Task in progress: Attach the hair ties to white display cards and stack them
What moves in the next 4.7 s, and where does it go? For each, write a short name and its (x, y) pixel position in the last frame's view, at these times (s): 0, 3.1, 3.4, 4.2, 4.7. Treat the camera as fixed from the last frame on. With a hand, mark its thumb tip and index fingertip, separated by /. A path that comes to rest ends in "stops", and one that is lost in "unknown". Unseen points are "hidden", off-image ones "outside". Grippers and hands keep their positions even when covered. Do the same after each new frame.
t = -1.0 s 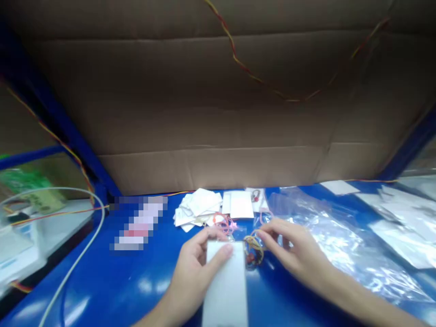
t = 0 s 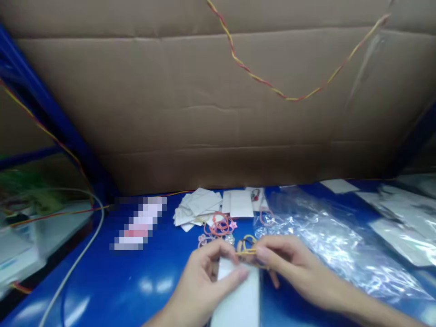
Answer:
white card in clear sleeve: (236, 301) (239, 311) (240, 315) (240, 315) (243, 315)
yellow hair tie with round charm: (248, 253) (254, 260) (255, 262) (255, 262) (255, 257)
left hand: (250, 270)/(239, 269) (253, 274)/(245, 269) (255, 279)/(246, 273) (253, 275)/(245, 273) (250, 272)/(242, 278)
right hand: (253, 252)/(253, 274) (249, 277)/(244, 281) (249, 279)/(244, 283) (250, 277)/(244, 280) (251, 268)/(244, 270)

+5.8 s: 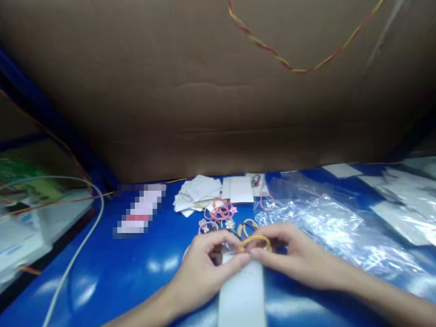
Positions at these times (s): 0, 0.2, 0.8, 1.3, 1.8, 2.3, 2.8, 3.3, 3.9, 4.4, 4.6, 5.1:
white card in clear sleeve: (242, 294) (242, 296) (243, 298) (244, 300) (244, 299) (244, 299) (244, 299) (244, 300) stops

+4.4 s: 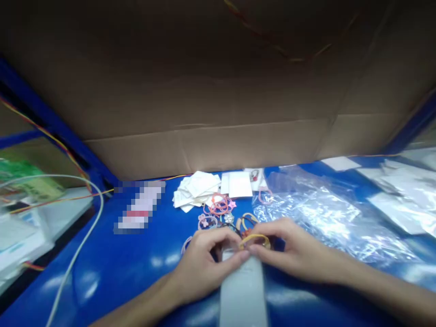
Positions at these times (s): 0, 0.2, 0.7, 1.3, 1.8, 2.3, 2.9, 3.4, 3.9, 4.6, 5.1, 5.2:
white card in clear sleeve: (243, 291) (243, 291) (244, 292) (242, 285) (240, 272) (241, 283) (239, 283) (242, 284) (249, 287) (249, 287) (252, 291) (253, 294)
yellow hair tie with round charm: (255, 240) (255, 240) (255, 240) (251, 232) (242, 222) (238, 233) (234, 238) (233, 240) (232, 248) (233, 249) (233, 254) (234, 256)
left hand: (249, 253)/(242, 257) (248, 252)/(242, 256) (248, 252)/(242, 256) (244, 244)/(242, 248) (239, 233)/(234, 239) (245, 247)/(240, 251) (246, 248)/(243, 251) (246, 248)/(241, 248) (251, 256)/(245, 254) (251, 258)/(246, 257) (253, 263)/(246, 263) (253, 265)/(248, 266)

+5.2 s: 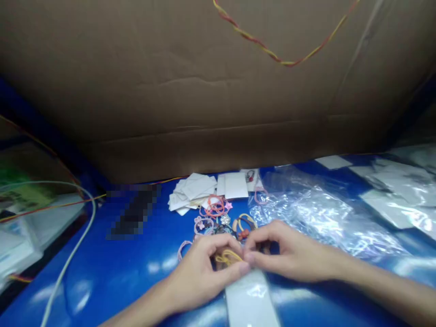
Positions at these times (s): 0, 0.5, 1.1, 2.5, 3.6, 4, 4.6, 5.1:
white card in clear sleeve: (249, 294) (251, 296) (244, 285) (254, 275) (245, 279) (248, 275) (246, 279) (246, 281)
yellow hair tie with round charm: (230, 257) (229, 253) (226, 240) (233, 235) (239, 235) (240, 237) (239, 235) (242, 235)
left hand: (249, 265)/(244, 267) (250, 261)/(244, 261) (241, 246)/(236, 246) (241, 248)/(234, 248) (237, 247)/(241, 242) (235, 244)/(241, 241) (235, 246)/(233, 239) (236, 248)/(241, 246)
right hand: (246, 259)/(246, 268) (245, 256)/(245, 264) (244, 251)/(244, 245) (247, 240)/(241, 238) (248, 246)/(241, 250) (247, 241)/(238, 233) (248, 244)/(248, 244) (249, 250)/(235, 229)

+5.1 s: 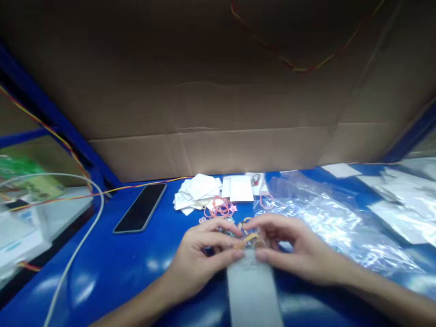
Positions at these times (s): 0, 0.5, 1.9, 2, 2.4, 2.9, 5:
white card in clear sleeve: (252, 287) (247, 285) (245, 289) (245, 289) (241, 292) (243, 293) (233, 297)
yellow hair tie with round charm: (249, 240) (253, 237) (257, 232) (256, 232) (254, 234) (257, 241) (243, 294)
left hand: (243, 252)/(248, 251) (241, 245)/(242, 237) (243, 245)/(235, 252) (243, 246)/(236, 254) (247, 248)/(244, 253) (245, 246)/(235, 253) (243, 248)/(234, 258)
right hand: (256, 256)/(242, 233) (253, 252)/(259, 244) (255, 257)/(253, 252) (253, 254)/(252, 252) (254, 255)/(250, 255) (250, 264)/(251, 260) (250, 287)/(238, 287)

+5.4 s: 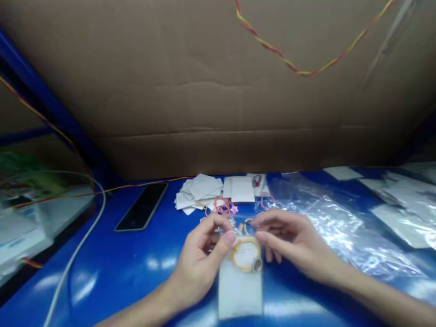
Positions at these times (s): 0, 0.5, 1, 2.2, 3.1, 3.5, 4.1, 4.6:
white card in clear sleeve: (240, 276) (246, 261) (249, 255) (240, 236) (260, 186) (254, 181) stops
yellow hair tie with round charm: (246, 254) (248, 242) (250, 238) (237, 215) (255, 176) (260, 176) stops
left hand: (236, 231)/(232, 240) (234, 230)/(239, 222) (240, 229)/(240, 229) (227, 214)/(221, 212) (235, 229)/(230, 220) (238, 233)/(235, 224) (235, 241)/(241, 246) (239, 242)/(242, 238)
right hand: (256, 236)/(250, 228) (256, 233)/(246, 216) (256, 230)/(250, 221) (256, 241)/(252, 247) (270, 198)/(267, 181) (267, 203)/(259, 181) (270, 217)/(264, 199) (273, 216)/(259, 196)

